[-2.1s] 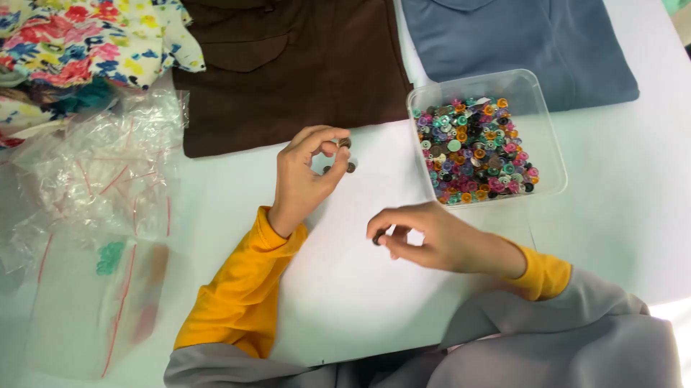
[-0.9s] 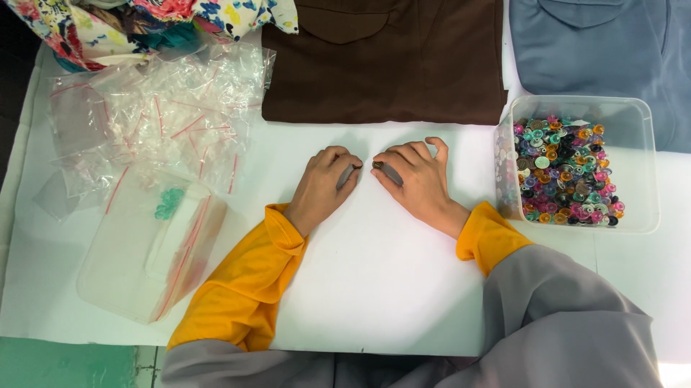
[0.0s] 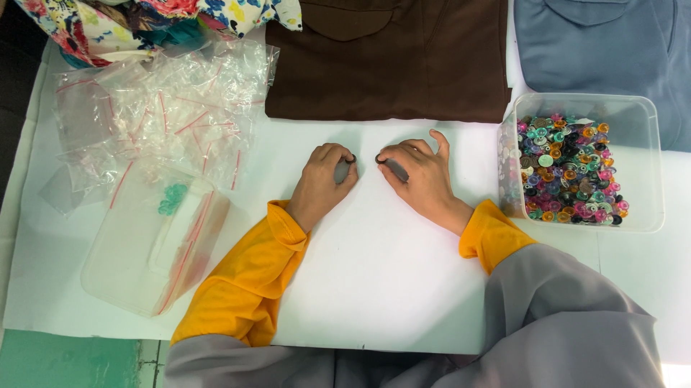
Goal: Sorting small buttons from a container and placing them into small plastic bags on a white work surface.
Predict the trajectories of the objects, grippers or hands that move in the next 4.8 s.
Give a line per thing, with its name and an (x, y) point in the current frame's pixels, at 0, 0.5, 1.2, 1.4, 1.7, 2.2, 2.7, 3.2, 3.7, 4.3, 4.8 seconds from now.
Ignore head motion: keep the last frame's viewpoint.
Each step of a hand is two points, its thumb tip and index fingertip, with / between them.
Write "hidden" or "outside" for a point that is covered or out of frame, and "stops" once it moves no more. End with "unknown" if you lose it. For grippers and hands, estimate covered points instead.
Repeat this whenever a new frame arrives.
left hand: (352, 165)/(350, 161) (353, 165)/(351, 157) (351, 165)/(349, 152) (355, 167)/(351, 151) (356, 168)/(352, 150) (357, 169)/(353, 150) (465, 204)/(475, 186) (526, 159)/(536, 151) (544, 150)/(546, 157) (552, 157)/(555, 151) (547, 161)/(552, 155)
right hand: (383, 163)/(381, 160) (380, 164)/(381, 158) (406, 162)/(406, 155) (406, 163)/(407, 155) (427, 166)/(426, 154) (430, 167)/(431, 153) (508, 204)/(506, 196) (550, 183)/(562, 150) (576, 169)/(572, 153) (579, 171)/(574, 151) (563, 181)/(566, 167)

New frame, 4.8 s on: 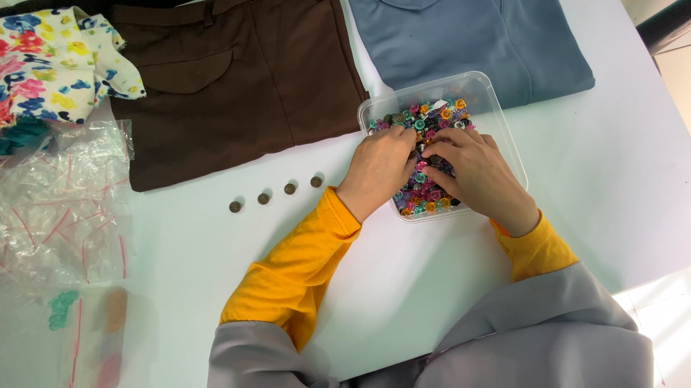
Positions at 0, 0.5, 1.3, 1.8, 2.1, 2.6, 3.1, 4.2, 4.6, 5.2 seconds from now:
round brown button: hidden hidden hidden hidden (297, 216) (297, 212) (297, 208) (295, 203) stops
round brown button: hidden hidden (424, 147) (389, 253) (331, 234) (322, 203) (321, 199) (320, 195) stops
left hand: (408, 158)/(408, 153) (404, 149)/(414, 141) (411, 143)/(420, 140) (353, 211)/(357, 210) (294, 225)/(291, 215) (288, 222)/(288, 219) (289, 223)/(288, 218) (286, 218)/(285, 214) stops
right hand: (427, 173)/(428, 157) (433, 149)/(433, 143) (430, 154)/(432, 150) (377, 268)/(377, 267) (319, 244)/(317, 243) (310, 215)/(314, 213) (314, 211)/(308, 212) (317, 203)/(310, 205) stops

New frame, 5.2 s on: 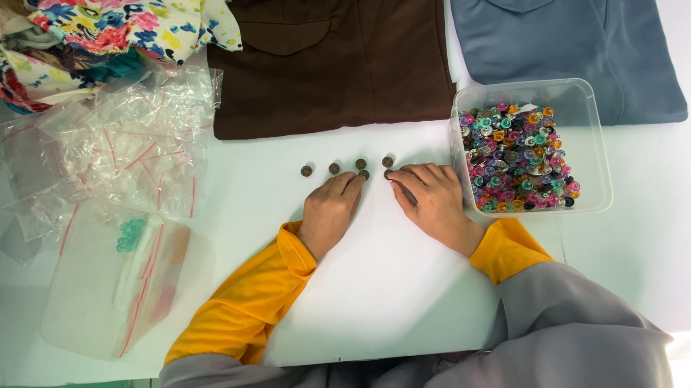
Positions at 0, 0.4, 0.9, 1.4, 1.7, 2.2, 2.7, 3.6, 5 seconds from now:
round brown button: hidden hidden hidden hidden hidden (551, 130) (553, 133) (535, 145) (388, 237)
left hand: (356, 184)/(361, 179) (361, 185)/(363, 178) (437, 220)/(433, 205) (480, 157)/(491, 136) (489, 147)/(491, 146) (512, 121)/(530, 102) (488, 136)/(518, 117) (511, 140)/(508, 140) (350, 219)/(352, 205)
right hand: (393, 181)/(390, 175) (394, 182)/(390, 175) (450, 217)/(438, 212) (514, 161)/(515, 133) (527, 147)/(519, 138) (557, 132)/(553, 117) (556, 136)/(553, 120) (536, 151)/(539, 136) (391, 241)/(389, 239)

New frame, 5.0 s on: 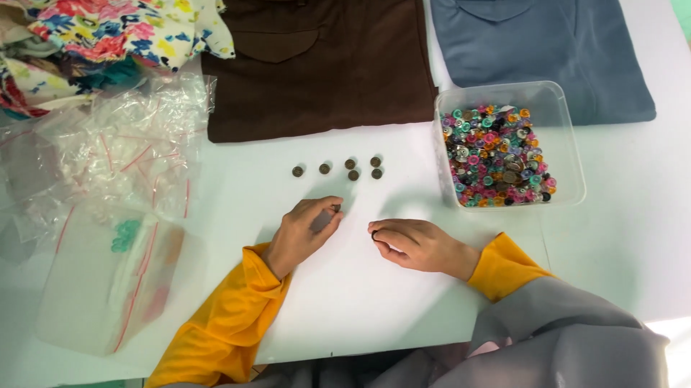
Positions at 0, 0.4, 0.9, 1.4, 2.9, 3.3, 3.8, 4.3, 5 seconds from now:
round brown button: (336, 208) (295, 190) (296, 188) (295, 185) (300, 187) stops
round brown button: (375, 234) (323, 191) (328, 183) stops
left hand: (338, 216)/(339, 202) (294, 195)/(291, 187) (291, 193)/(292, 196) (287, 193)/(289, 191) (371, 228)/(367, 222) (483, 185)/(492, 149) (465, 163)/(475, 145) (490, 141)/(500, 125) (489, 133)/(498, 127)
right hand: (376, 235)/(374, 234) (318, 194)/(320, 197) (323, 183)/(322, 186) (324, 185)/(323, 185) (378, 223)/(369, 220) (497, 185)/(503, 141) (483, 178)/(483, 144) (522, 138)/(517, 122) (529, 138)/(517, 130)

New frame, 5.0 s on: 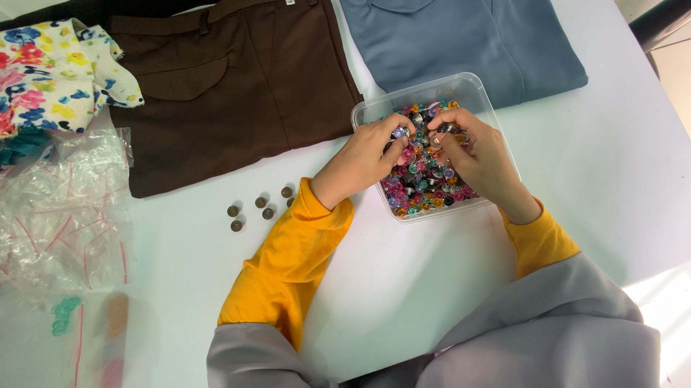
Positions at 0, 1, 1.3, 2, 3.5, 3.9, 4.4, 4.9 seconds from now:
round brown button: hidden hidden hidden (410, 149) (189, 241) (182, 242) stops
small clear zip bag: hidden hidden hidden hidden hidden (121, 248) (104, 256) (84, 264)
left hand: (404, 139)/(413, 129) (391, 152)/(396, 151) (404, 152)/(405, 145) (406, 156)/(407, 149) (185, 253)/(187, 250) (173, 255)/(170, 249) (133, 260)/(136, 266) (101, 254)/(88, 248)
right hand: (447, 135)/(433, 128) (449, 131)/(431, 133) (449, 129)/(433, 134) (418, 153)/(414, 148) (196, 234)/(195, 237) (183, 238)/(182, 235) (166, 271)/(148, 253) (152, 269)/(127, 239)

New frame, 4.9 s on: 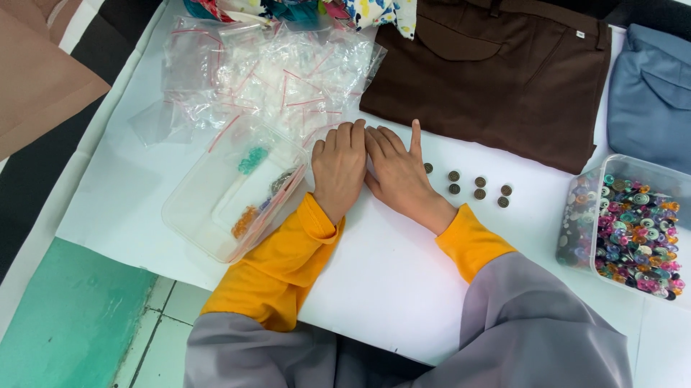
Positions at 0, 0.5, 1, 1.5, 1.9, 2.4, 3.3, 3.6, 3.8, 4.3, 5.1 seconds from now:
small clear zip bag: (337, 131) (391, 154) (425, 177) (402, 146) (419, 167) (448, 152) (410, 164) (402, 170) (403, 171) (400, 173) (406, 176)
left hand: (357, 133)/(359, 122) (417, 178)/(429, 175) (417, 185)/(421, 171) (404, 175)/(396, 174) (395, 155)/(405, 157) (416, 180)/(416, 166) (420, 183)/(404, 145) (414, 182)/(412, 146) (416, 182)/(410, 144) (409, 183)/(405, 150) (408, 185)/(415, 165)
right hand: (362, 169)/(364, 133) (419, 165)/(400, 139) (450, 162)/(435, 162) (433, 186)/(425, 166) (455, 176)/(453, 179) (487, 134)/(477, 142) (436, 171)/(433, 143) (424, 179)/(418, 153) (425, 178)/(426, 148) (415, 190)/(405, 169) (417, 189)/(402, 182)

